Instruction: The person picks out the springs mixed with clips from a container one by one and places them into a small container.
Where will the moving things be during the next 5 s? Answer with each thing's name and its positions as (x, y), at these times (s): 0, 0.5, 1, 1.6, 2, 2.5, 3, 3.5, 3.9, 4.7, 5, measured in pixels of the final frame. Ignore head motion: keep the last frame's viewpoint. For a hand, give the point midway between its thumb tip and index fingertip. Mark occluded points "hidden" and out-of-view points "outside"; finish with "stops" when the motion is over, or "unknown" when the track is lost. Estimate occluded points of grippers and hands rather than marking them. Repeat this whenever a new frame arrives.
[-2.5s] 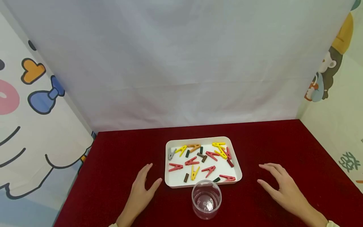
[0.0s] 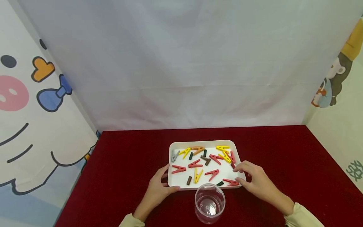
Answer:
dark green spring: (220, 183) (220, 183) (220, 183) (220, 183) (220, 183) (218, 183) (217, 181) (219, 176) (221, 174) stops
right hand: (230, 172) (226, 173) (223, 173) (218, 176) (216, 177) (215, 178) (214, 178) (216, 174) (217, 172) stops

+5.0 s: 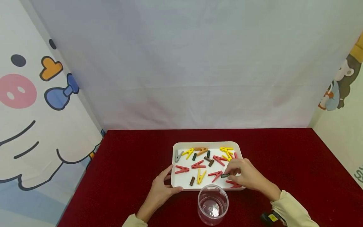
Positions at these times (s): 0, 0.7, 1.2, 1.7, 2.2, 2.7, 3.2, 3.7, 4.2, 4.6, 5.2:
dark green spring: (225, 176) (226, 177) (226, 179) (227, 180) (225, 181) (224, 184) (222, 189) (219, 194) (215, 198) (214, 201) (213, 205)
right hand: (222, 173) (223, 174) (222, 175) (223, 176) (222, 177) (221, 180) (219, 183) (217, 187) (215, 191) (214, 192) (212, 195)

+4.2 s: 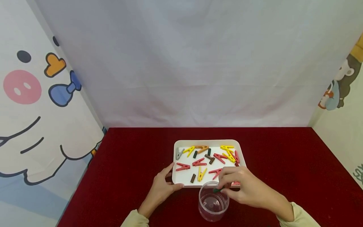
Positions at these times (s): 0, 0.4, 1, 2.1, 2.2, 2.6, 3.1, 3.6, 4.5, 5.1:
dark green spring: (217, 190) (215, 193) (215, 196) (215, 200) (204, 201) stops
right hand: (216, 187) (215, 188) (213, 191) (210, 193) (210, 193) (210, 191) (213, 183) (217, 174) (226, 168) (229, 168)

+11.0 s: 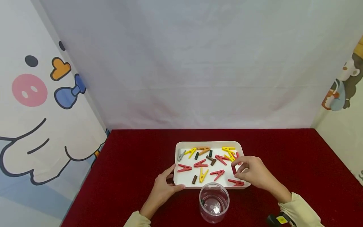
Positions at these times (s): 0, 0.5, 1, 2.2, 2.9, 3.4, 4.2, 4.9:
dark red spring: (234, 170) (232, 170) (231, 172) (228, 176) (225, 182) (224, 185) (222, 189) (221, 192)
right hand: (228, 168) (227, 169) (226, 170) (224, 175) (220, 179) (218, 182) (217, 187) (215, 189)

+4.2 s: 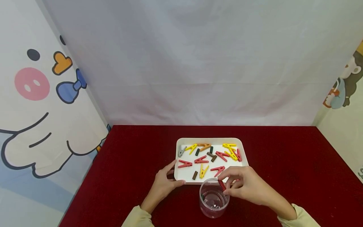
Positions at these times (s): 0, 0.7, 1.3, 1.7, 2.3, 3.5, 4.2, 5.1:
right hand: (217, 183) (215, 185) (214, 185) (213, 179) (212, 172) (212, 161) (211, 158) (210, 156)

